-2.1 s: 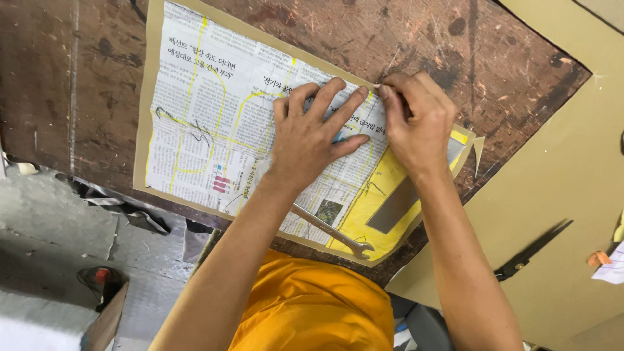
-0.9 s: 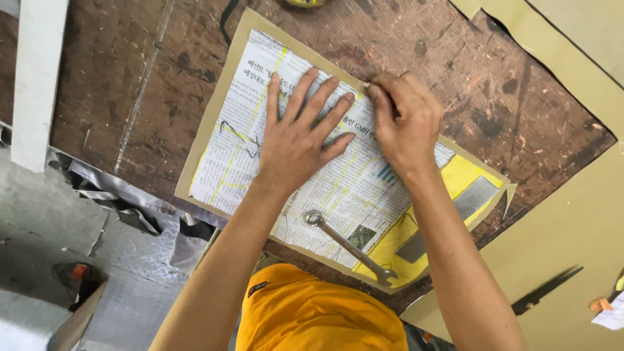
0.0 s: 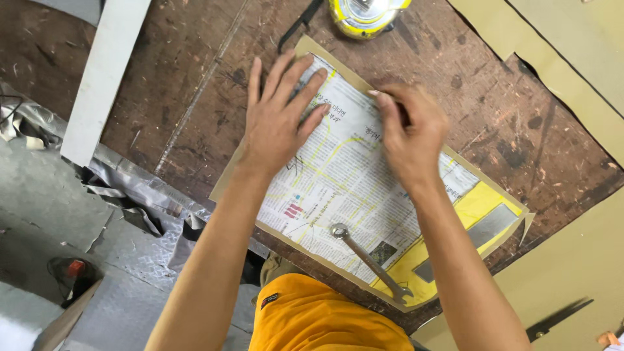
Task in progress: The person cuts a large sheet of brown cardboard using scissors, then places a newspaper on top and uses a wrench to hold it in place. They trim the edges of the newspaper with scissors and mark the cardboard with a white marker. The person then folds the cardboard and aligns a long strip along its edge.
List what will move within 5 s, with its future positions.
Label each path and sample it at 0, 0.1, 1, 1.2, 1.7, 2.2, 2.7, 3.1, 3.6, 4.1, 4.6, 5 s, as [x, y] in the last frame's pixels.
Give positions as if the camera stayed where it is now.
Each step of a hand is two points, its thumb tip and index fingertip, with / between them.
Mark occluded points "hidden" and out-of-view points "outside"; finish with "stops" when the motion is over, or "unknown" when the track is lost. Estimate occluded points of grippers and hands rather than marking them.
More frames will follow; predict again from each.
white marking pencil: [375, 94] [353, 76] [334, 56] [342, 43] [317, 185] [263, 208] [232, 221] [234, 211] [234, 209] [250, 238] [286, 247] [283, 242]
left hand: [329, 110]/[325, 75] [325, 110]/[320, 70] [322, 103]/[316, 60] [321, 106]/[314, 63] [309, 81]/[312, 49] [253, 173]/[272, 149] [225, 196]/[256, 155] [228, 192]/[259, 156] [227, 190]/[261, 155] [227, 192]/[261, 155] [270, 213]/[299, 221] [281, 219]/[299, 227]
right hand: [385, 97]/[385, 91] [360, 82]/[362, 77] [339, 59]/[340, 53] [348, 51]/[348, 47] [313, 186]/[310, 181] [261, 209]/[259, 200] [234, 222]/[236, 216] [236, 212]/[238, 210] [235, 215]/[238, 211] [254, 240]/[256, 237] [285, 247]/[288, 241] [285, 244]/[287, 241]

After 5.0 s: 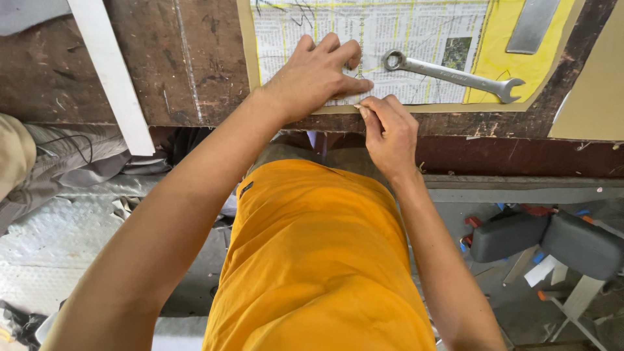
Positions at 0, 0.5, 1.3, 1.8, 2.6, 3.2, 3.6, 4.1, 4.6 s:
white marking pencil: [362, 107] [360, 107] [369, 129] [437, 125] [427, 121] [450, 134] [473, 108] [473, 115] [477, 113]
left hand: [346, 89]/[369, 88] [344, 90]/[368, 89] [342, 90]/[368, 91] [387, 102]/[418, 96] [394, 106]/[417, 100] [390, 106]/[412, 98] [436, 103]/[455, 96] [444, 109]/[462, 102] [442, 108]/[462, 101]
right hand: [364, 108]/[364, 103] [363, 107]/[363, 102] [377, 129]/[378, 126] [435, 132]/[438, 122] [430, 121]/[431, 114] [454, 136]/[456, 129] [473, 118]/[476, 110] [475, 120]/[480, 110] [477, 119]/[482, 109]

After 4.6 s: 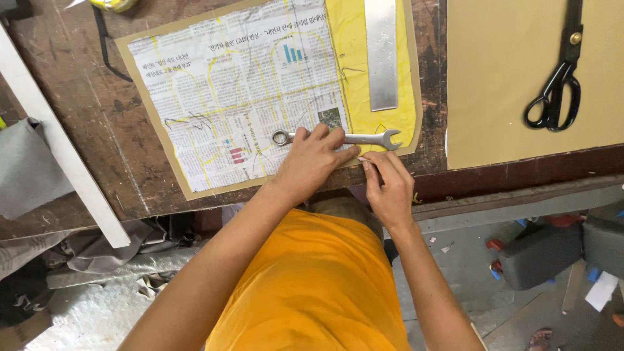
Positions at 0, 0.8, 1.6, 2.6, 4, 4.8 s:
white marking pencil: [364, 159] [430, 167] [403, 154] [388, 156] [416, 142] [480, 136]
left hand: [336, 161]/[355, 149] [341, 149]/[351, 134] [358, 150]/[374, 139] [360, 151]/[376, 145] [393, 145]/[412, 123] [336, 145]/[340, 122]
right hand: [367, 164]/[365, 155] [442, 151]/[435, 156] [402, 160]/[401, 151] [391, 153]/[392, 148] [420, 146]/[419, 140] [495, 124]/[482, 134]

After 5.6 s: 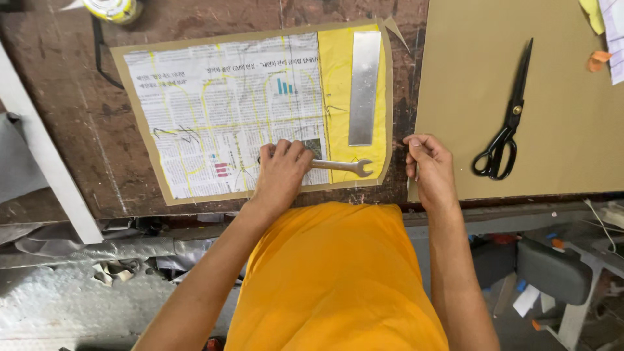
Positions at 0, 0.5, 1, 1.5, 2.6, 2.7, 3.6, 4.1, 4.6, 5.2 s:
white marking pencil: [414, 142] [408, 147] [411, 163] [402, 162] [406, 155] [408, 153] [423, 117] [401, 98] [395, 92] [431, 107]
left hand: [302, 165]/[308, 157] [305, 163]/[309, 149] [260, 143]/[260, 129] [244, 141]/[246, 126] [232, 131]/[233, 117] [284, 150]/[288, 136] [349, 131]/[360, 114] [374, 127]/[383, 84] [375, 125]/[383, 83] [352, 113]/[355, 82]
right hand: [413, 141]/[406, 141] [406, 146]/[403, 146] [395, 153]/[399, 153] [386, 155]/[392, 152] [391, 151]/[394, 152] [393, 142]/[397, 142] [418, 113]/[416, 108] [400, 95]/[400, 94] [397, 95]/[394, 89] [424, 105]/[425, 98]

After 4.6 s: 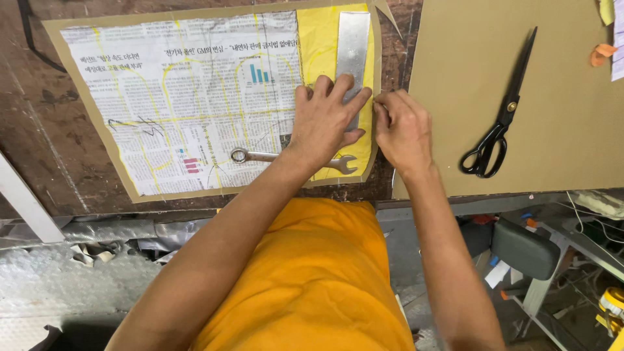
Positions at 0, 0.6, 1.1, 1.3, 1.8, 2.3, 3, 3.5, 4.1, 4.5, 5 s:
white marking pencil: [378, 103] [416, 126] [216, 74] [123, 91] [84, 128] [85, 127] [54, 111] [330, 94] hidden hidden hidden
silver wrench: [293, 160] [293, 160] [293, 160] [293, 160] [293, 160] [293, 160] [293, 160] [293, 160] [298, 144] outside outside
flat metal plate: [351, 66] [351, 66] [351, 66] [351, 66] [351, 66] [351, 66] [351, 66] [351, 66] [351, 66] [380, 50] [418, 64]
left hand: [355, 135]/[366, 91] [330, 124]/[334, 93] [133, 129]/[100, 121] [133, 132]/[99, 125] [140, 137]/[114, 134] [146, 135]/[121, 131] [148, 137]/[119, 133] [143, 156]/[119, 141] [260, 143]/[266, 133] outside [217, 70]/[142, 29]
right hand: [381, 106]/[378, 100] [409, 123]/[410, 115] [216, 86]/[211, 77] [125, 99]/[122, 94] [82, 124]/[75, 123] [82, 123]/[75, 124] [58, 109]/[54, 108] [326, 85]/[319, 83] [404, 97]/[417, 88] [370, 87]/[399, 82] [420, 89]/[431, 90]

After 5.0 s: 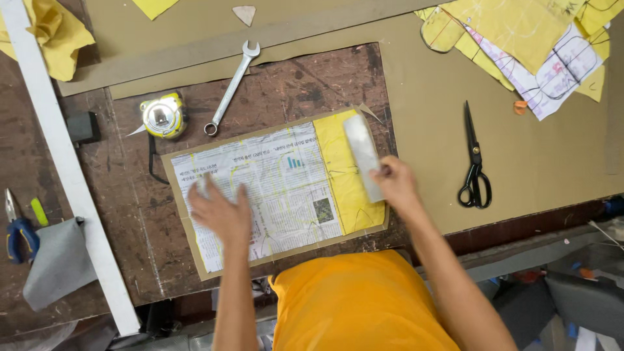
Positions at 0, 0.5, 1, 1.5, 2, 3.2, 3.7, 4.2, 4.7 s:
flat metal plate: [365, 158] [443, 145] stops
newspaper pattern with yellow end: [281, 190] [277, 179] [268, 179] outside [198, 28] hidden hidden hidden hidden
long brown cardboard strip: hidden hidden hidden hidden hidden [473, 106] [349, 166] [257, 248] [257, 231]
left hand: [249, 185]/[208, 171] [222, 204]/[170, 201] [177, 194]/[166, 169] outside unknown
right hand: [373, 172]/[380, 171] [402, 160]/[418, 150] [366, 185]/[371, 176] [344, 65]/[352, 44] [490, 176]/[489, 173] [493, 105]/[488, 98] [413, 164]/[400, 157] [305, 211]/[292, 208] [308, 201]/[299, 197]

